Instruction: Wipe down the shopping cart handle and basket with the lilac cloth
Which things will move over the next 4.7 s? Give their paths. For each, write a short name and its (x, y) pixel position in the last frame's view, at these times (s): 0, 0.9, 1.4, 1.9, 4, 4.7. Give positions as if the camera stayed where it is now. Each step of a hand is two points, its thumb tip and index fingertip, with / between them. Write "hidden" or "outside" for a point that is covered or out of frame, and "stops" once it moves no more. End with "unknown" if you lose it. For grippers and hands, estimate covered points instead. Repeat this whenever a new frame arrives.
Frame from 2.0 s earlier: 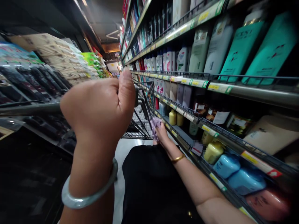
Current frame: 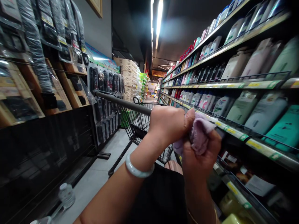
lilac cloth: (199, 132) (189, 139) hidden hidden (175, 146) (181, 140)
black wire shopping cart: (139, 124) (136, 124) (137, 123) (140, 120) (173, 146) (168, 144)
left hand: (194, 109)/(179, 120) (193, 108)/(175, 121) (194, 110)/(176, 121) (190, 108)/(173, 121) (196, 108)/(173, 121) (187, 106)/(173, 120)
right hand: (185, 137)/(200, 125) (181, 143)/(192, 134) unknown

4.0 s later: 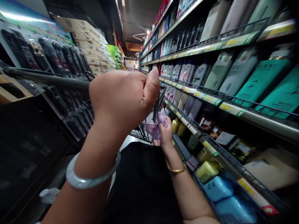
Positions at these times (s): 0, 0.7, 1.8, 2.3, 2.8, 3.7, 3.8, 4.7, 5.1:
lilac cloth: (156, 124) (162, 117) (153, 133) (155, 127) (155, 128) (155, 129) (157, 125) (161, 122) (158, 126)
black wire shopping cart: (143, 129) (137, 127) (142, 121) (135, 128) (134, 129) (137, 128) (136, 129) (139, 128) (140, 127)
left hand: (164, 66)/(142, 96) (153, 68)/(141, 95) (151, 66)/(134, 95) (152, 68)/(139, 96) (154, 69)/(142, 96) (154, 68)/(140, 97) (156, 68)/(141, 97) (153, 69)/(140, 95) (156, 68)/(141, 95)
right hand: (160, 123)/(160, 116) (158, 122)/(166, 112) (156, 125)/(158, 120) (157, 125)/(161, 118) unknown

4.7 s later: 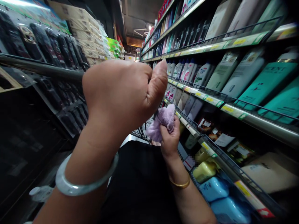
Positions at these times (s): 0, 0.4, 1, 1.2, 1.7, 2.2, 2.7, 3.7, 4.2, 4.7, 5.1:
lilac cloth: (162, 122) (158, 126) (161, 122) (152, 129) (156, 125) (159, 125) (160, 121) (164, 116) (171, 98) (197, 74) hidden
black wire shopping cart: (142, 129) (143, 129) (146, 124) (146, 123) (142, 129) (143, 132) (143, 133) (142, 133) (145, 134) (94, 82) (129, 130)
left hand: (163, 62)/(143, 92) (166, 60)/(144, 92) (166, 60)/(142, 93) (166, 61)/(142, 94) (166, 61)/(144, 95) (166, 63)/(144, 95) (168, 61)/(143, 94) (168, 63)/(145, 95) (167, 60)/(144, 94) (162, 64)/(147, 94) (130, 63)/(120, 92)
right hand: (160, 125)/(167, 115) (160, 125)/(164, 116) (158, 130)/(165, 117) (156, 127)/(161, 117) (160, 125)/(165, 115) (160, 124)/(165, 113) (160, 123)/(164, 113) (160, 123)/(165, 111) (165, 109)/(173, 89) (174, 102)/(191, 75) unknown

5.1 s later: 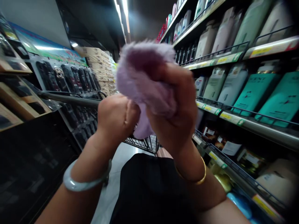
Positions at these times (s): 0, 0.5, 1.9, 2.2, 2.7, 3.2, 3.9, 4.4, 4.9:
lilac cloth: (144, 78) (121, 92) (165, 99) (151, 96) (162, 100) (157, 96) (142, 101) (147, 102) (165, 93)
black wire shopping cart: (135, 141) (120, 125) (126, 122) (130, 123) (134, 125) (130, 126) (129, 128) stops
left hand: (135, 99)/(129, 115) (113, 95)/(112, 109) (127, 92)/(123, 100) (130, 92)/(123, 102) (138, 94)/(131, 102) (128, 94)/(122, 104) (129, 95)/(124, 103) (129, 98)/(126, 104) (128, 97)/(127, 103)
right hand: (146, 100)/(142, 76) (129, 102)/(114, 92) (160, 95)/(154, 94) (147, 94)/(141, 93) (143, 94)/(144, 99) (151, 102)/(148, 96) (135, 98)/(138, 95) (140, 108)/(139, 96) (160, 92)/(161, 87)

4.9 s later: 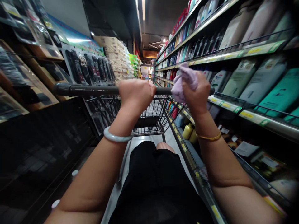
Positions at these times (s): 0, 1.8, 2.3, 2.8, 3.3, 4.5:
lilac cloth: (184, 83) (177, 91) (165, 78) (128, 72) (139, 81) (145, 84)
black wire shopping cart: (147, 116) (150, 117) (142, 116) (142, 118) (141, 118) hidden
left hand: (149, 84)/(145, 91) (152, 84)/(146, 93) (122, 82)/(114, 95) (126, 81)/(117, 93) (130, 82)/(124, 92) unknown
right hand: (179, 81)/(180, 77) (157, 69)/(162, 75) (162, 79)/(161, 73) (131, 77)/(126, 64) (140, 79)/(139, 71) (154, 86)/(150, 80)

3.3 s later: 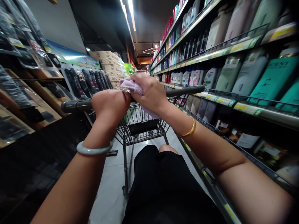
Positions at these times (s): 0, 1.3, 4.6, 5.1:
lilac cloth: (134, 89) (140, 91) (161, 104) (167, 106)
right hand: (134, 88)/(133, 80) (149, 91)/(144, 86) (160, 107)/(163, 102) (166, 107)/(168, 103)

